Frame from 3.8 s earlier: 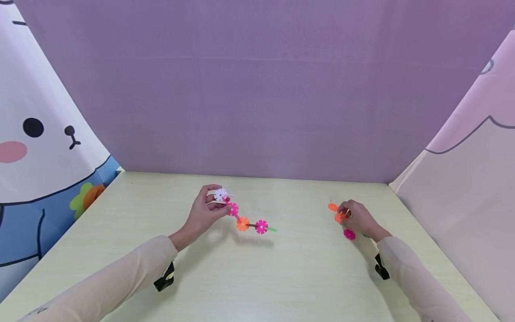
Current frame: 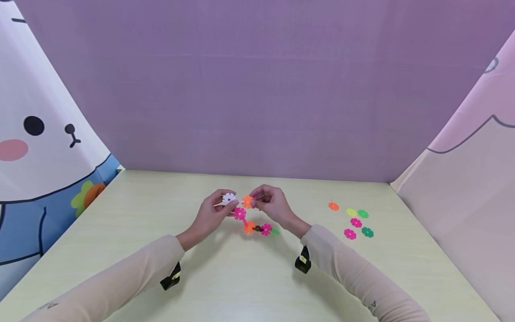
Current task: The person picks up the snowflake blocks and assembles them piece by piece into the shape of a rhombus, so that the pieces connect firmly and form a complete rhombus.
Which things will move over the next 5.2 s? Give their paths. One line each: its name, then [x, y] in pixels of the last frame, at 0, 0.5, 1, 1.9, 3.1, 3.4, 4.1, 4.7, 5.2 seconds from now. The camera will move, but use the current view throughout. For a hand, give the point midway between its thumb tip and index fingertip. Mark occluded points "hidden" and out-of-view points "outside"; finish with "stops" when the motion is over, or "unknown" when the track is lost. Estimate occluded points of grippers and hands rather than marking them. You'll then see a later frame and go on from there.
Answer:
right hand: [250, 200] [248, 201] [248, 203] [249, 205] [256, 201] [277, 201] [322, 204] [331, 207] [333, 206]

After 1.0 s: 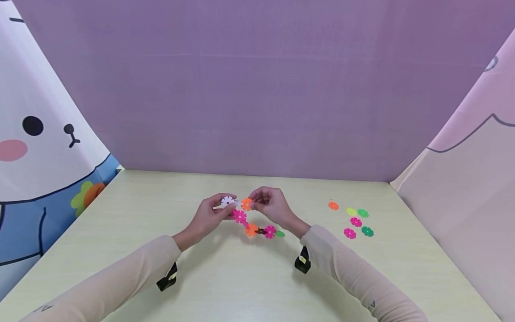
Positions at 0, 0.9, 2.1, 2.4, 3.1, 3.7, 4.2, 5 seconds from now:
right hand: [248, 203] [249, 204] [256, 201] [276, 201] [322, 203] [331, 206] [332, 206] [328, 201]

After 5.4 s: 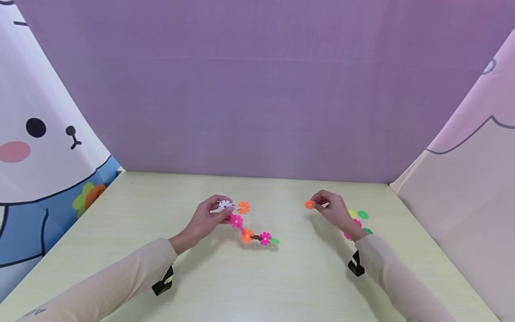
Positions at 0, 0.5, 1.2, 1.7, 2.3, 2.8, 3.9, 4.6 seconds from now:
orange snowflake block: hidden [283, 208] [258, 209] [257, 209] stops

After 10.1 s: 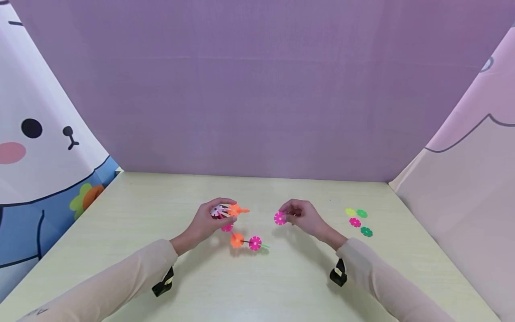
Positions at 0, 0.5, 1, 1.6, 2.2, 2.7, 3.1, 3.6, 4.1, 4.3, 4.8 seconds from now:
pink snowflake block: [280, 218] [263, 213] [257, 213] [256, 214] [254, 213] stops
right hand: [281, 216] [262, 210] [256, 210] [254, 210] [253, 209] [251, 210] [253, 208] [280, 210] [320, 219] [334, 219] [353, 223]

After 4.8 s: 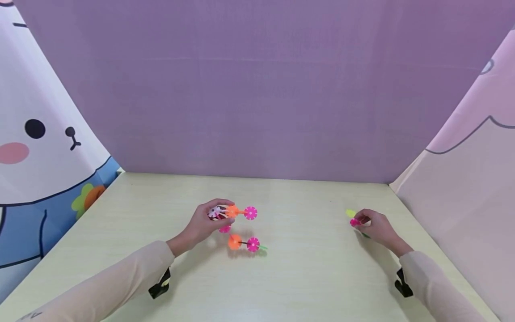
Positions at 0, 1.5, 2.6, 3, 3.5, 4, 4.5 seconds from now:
pink snowflake block: [355, 223] [353, 221] [297, 217] [281, 218] [268, 217] stops
right hand: [353, 224] [353, 218] [299, 217] [283, 218] [269, 218] stops

